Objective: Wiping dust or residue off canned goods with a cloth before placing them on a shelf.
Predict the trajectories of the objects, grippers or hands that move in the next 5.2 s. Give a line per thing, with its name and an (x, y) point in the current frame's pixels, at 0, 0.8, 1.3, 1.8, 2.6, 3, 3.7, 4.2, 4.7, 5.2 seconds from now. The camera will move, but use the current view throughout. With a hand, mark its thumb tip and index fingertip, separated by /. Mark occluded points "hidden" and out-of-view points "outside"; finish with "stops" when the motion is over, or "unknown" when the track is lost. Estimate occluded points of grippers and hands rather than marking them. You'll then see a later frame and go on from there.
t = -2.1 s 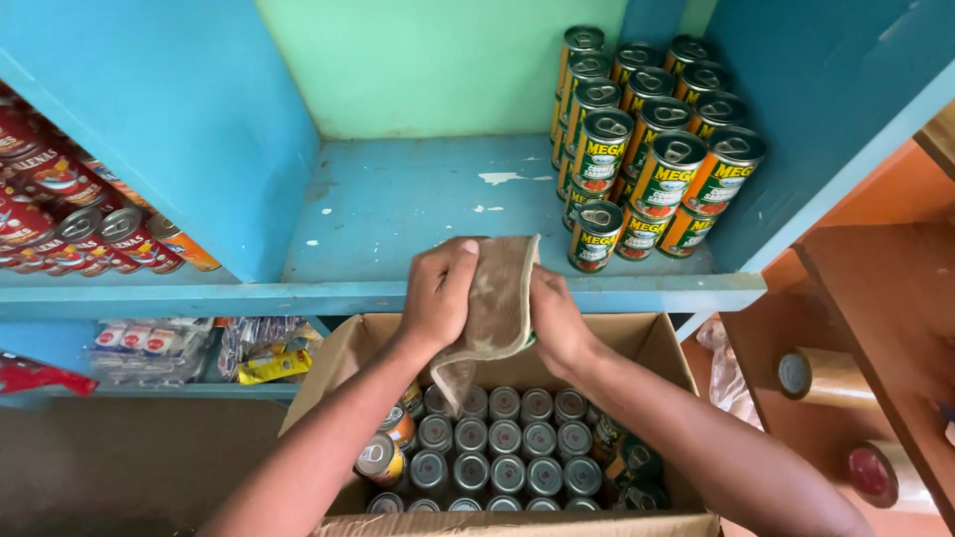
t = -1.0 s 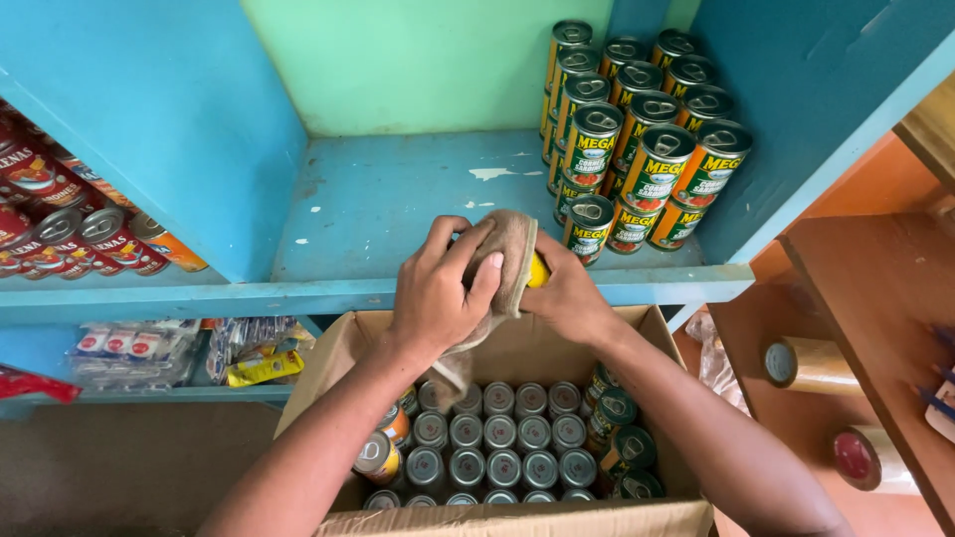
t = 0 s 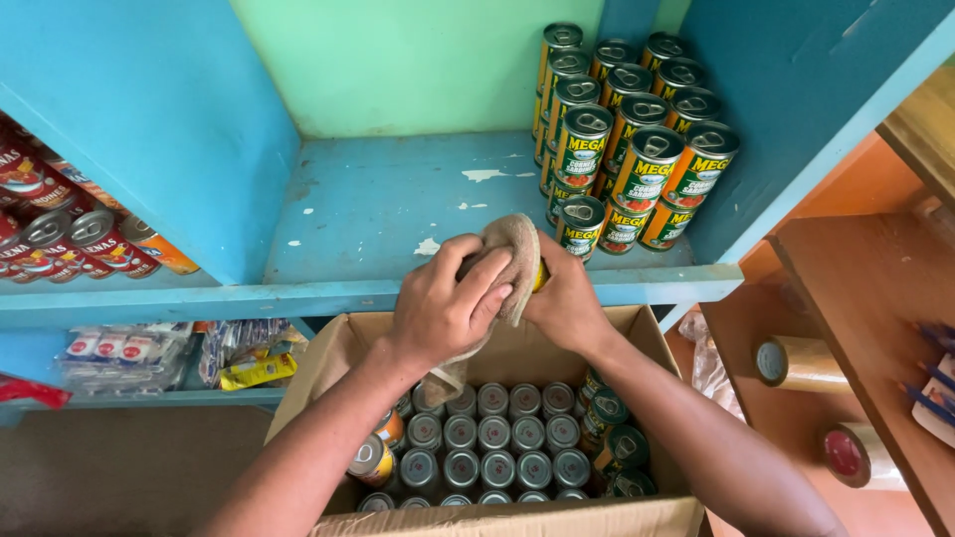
brown cloth: (504, 280) (502, 294) (500, 296) (465, 278) (494, 287) (493, 297) (501, 303) (501, 302) (510, 294) (499, 293)
green and yellow Mega sardine can: (539, 273) (538, 273) (544, 265) (525, 246) (536, 252) (537, 239) (536, 244) hidden hidden hidden
left hand: (507, 288)/(512, 249) (511, 279)/(501, 256) (510, 273)/(499, 242) (429, 212)/(426, 205) (511, 286)/(516, 272) (503, 276)/(504, 265) (509, 282)/(509, 271) (506, 273)/(507, 259) (511, 279)/(514, 266) (492, 258)/(489, 251)
right hand: (484, 299)/(501, 262) (495, 288)/(504, 254) (496, 279)/(510, 225) (494, 282)/(514, 224) (506, 281)/(504, 232) (513, 262)/(520, 209) (500, 277)/(507, 225) (492, 284)/(492, 241) (496, 295)/(499, 253) (498, 281)/(505, 227)

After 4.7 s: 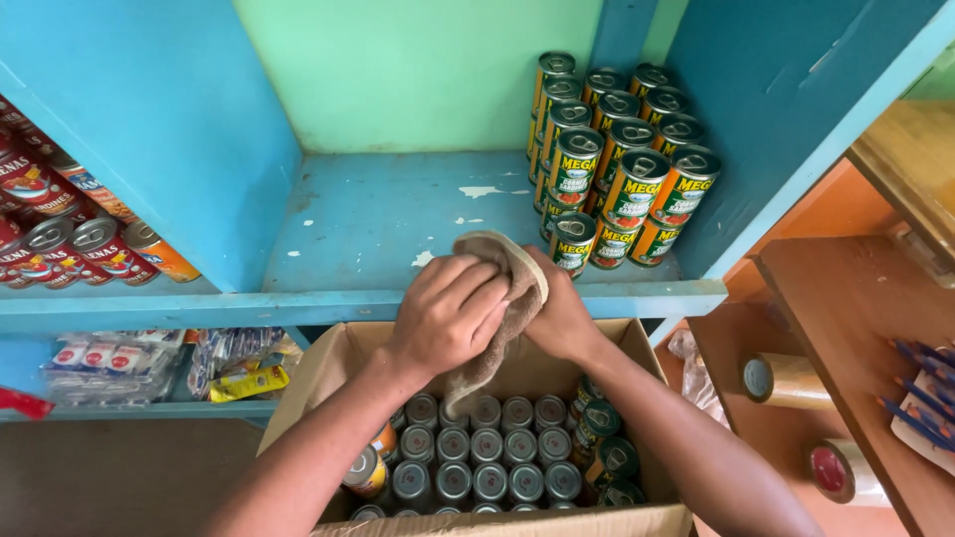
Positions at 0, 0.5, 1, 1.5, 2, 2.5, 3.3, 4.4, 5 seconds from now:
brown cloth: (510, 306) (499, 305) (505, 306) (500, 310) (502, 307) (497, 316) (493, 319) (434, 281) (463, 316)
green and yellow Mega sardine can: hidden hidden hidden (538, 282) (534, 281) (531, 280) (530, 289) (501, 277) (507, 281)
left hand: (512, 291)/(515, 279) (494, 272)/(491, 266) (503, 279)/(501, 271) (491, 279)/(484, 283) (496, 275)/(493, 268) (487, 282)/(475, 290) (480, 266)/(472, 274) (404, 217)/(426, 242) (460, 255)/(472, 233)
right hand: (495, 308)/(499, 268) (497, 295)/(505, 244) (495, 317)/(497, 280) (498, 306)/(504, 270) (493, 297)/(496, 266) (494, 294)/(499, 248) (496, 296)/(496, 252) (485, 302)/(512, 250) (482, 311)/(517, 256)

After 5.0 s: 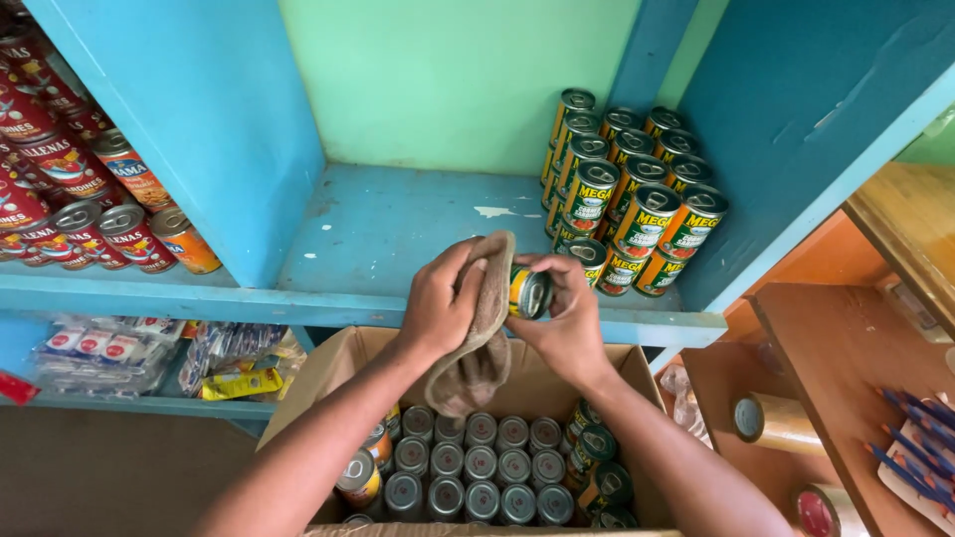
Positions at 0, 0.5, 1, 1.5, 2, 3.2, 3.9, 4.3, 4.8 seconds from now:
brown cloth: (480, 321) (479, 327) (482, 320) (483, 322) (515, 293) (509, 306) (487, 299) (543, 314) (501, 309)
left hand: (483, 263)/(495, 242) (478, 252)/(498, 251) (480, 251)/(489, 240) (490, 264)/(486, 259) (523, 311)/(529, 290) (500, 278)/(517, 255) (475, 266)/(485, 247) (524, 315)/(537, 289) (486, 276)/(496, 247)
right hand: (497, 318)/(535, 268) (502, 311)/(513, 279) (527, 290)/(524, 252) (510, 335)/(515, 273) (513, 355)/(506, 285) (493, 357)/(493, 301) (511, 338)/(501, 271) (508, 325)/(507, 265) (508, 340)/(503, 267)

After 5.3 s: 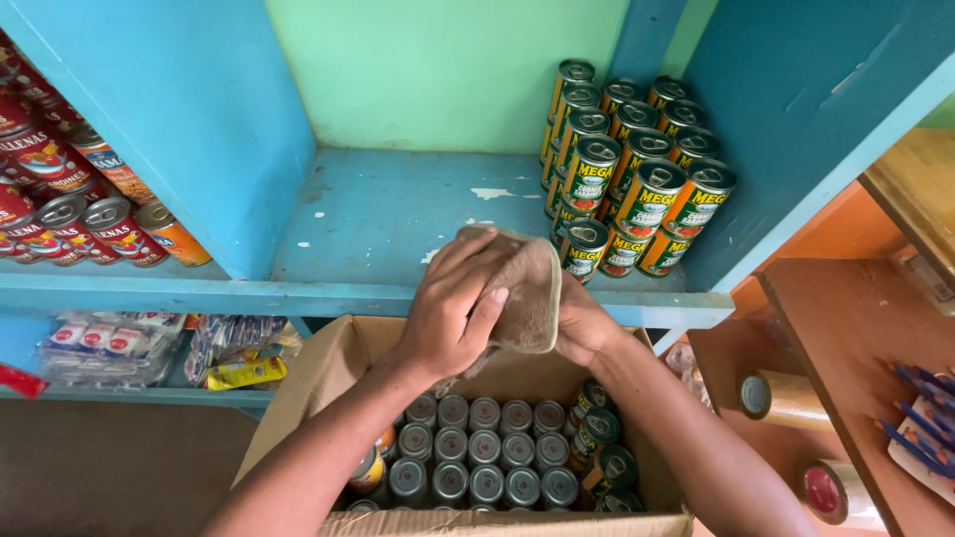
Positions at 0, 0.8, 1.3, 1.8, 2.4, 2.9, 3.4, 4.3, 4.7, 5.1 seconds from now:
brown cloth: (522, 298) (531, 301) (502, 292) (527, 303) (539, 307) (522, 306) (508, 293) (513, 323) (474, 303) (502, 326)
green and yellow Mega sardine can: hidden hidden (541, 288) hidden hidden hidden hidden hidden (500, 328) (505, 318)
left hand: (506, 287)/(520, 261) (508, 283)/(533, 261) (482, 260)/(497, 233) (506, 281)/(525, 257) (529, 303)/(545, 284) (500, 275)/(516, 261) (497, 274)/(492, 283) (496, 290)/(493, 301) (468, 264)/(450, 279) (487, 279)/(475, 306)
right hand: (509, 328)/(506, 256) (510, 304)/(507, 233) (513, 315)/(522, 228) (514, 326)/(509, 248) (509, 320)/(507, 255) (504, 332)/(499, 249) (505, 320)/(508, 240) (504, 338)/(502, 239) (489, 364)/(491, 232) (494, 359)/(496, 234)

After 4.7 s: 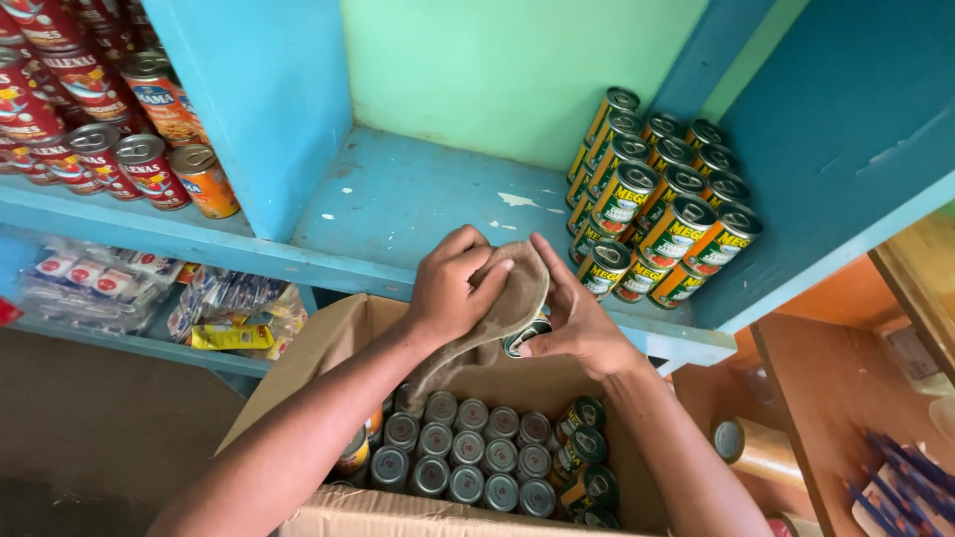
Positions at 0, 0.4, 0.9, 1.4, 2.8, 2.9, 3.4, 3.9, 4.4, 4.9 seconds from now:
brown cloth: (507, 303) (534, 329) (515, 304) (526, 309) (545, 327) (536, 319) (508, 289) (543, 324) (525, 305) (532, 312)
green and yellow Mega sardine can: (527, 331) (534, 323) (543, 312) (514, 360) hidden hidden (526, 316) hidden hidden hidden
left hand: (509, 264)/(488, 275) (528, 282)/(510, 305) (513, 261)/(512, 275) (523, 267)/(503, 282) (538, 287)/(525, 303) (529, 273)/(515, 294) (502, 252)/(494, 267) (539, 286)/(528, 296) (519, 262)/(504, 272) (527, 273)/(523, 276)
right hand: (513, 363)/(533, 238) (516, 360)/(535, 241) (515, 338)/(544, 235) (520, 364)/(515, 297) (519, 368)/(521, 296) (520, 369)/(521, 297) (506, 342)/(519, 263) (514, 347)/(524, 273) (513, 360)/(516, 287) (505, 356)/(513, 279)

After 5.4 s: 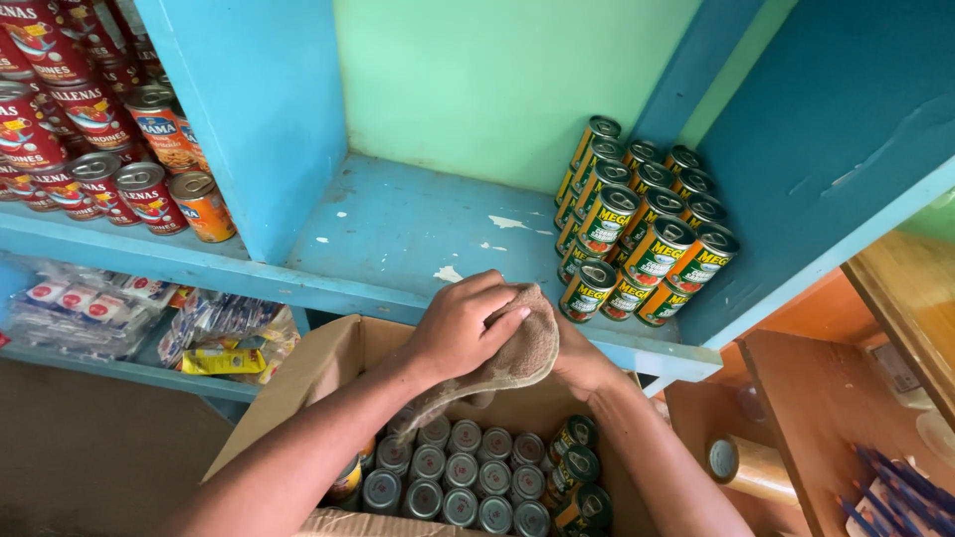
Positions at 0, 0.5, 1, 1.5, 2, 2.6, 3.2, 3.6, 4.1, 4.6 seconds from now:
brown cloth: (519, 346) (501, 319) (496, 320) (512, 330) (496, 327) (486, 328) (480, 335) (480, 334) (497, 336) (488, 318)
green and yellow Mega sardine can: hidden (514, 348) (524, 339) (528, 270) (529, 283) (531, 298) (524, 297) (528, 292) (536, 287) (532, 318)
left hand: (524, 309)/(515, 314) (499, 283)/(494, 284) (497, 276)/(487, 281) (511, 308)/(514, 295) (500, 293)/(501, 279) (491, 288)/(495, 277) (488, 293)/(485, 285) (481, 289)/(483, 282) (498, 301)/(503, 287) (491, 276)/(500, 244)
right hand: (503, 366)/(501, 294) (511, 351)/(518, 280) (521, 330)/(525, 272) (540, 311)/(538, 268) (520, 331)/(523, 272) (512, 336)/(530, 263) (509, 339)/(531, 262) (534, 312)/(535, 258) (534, 314)/(542, 250) (526, 319)/(529, 267)

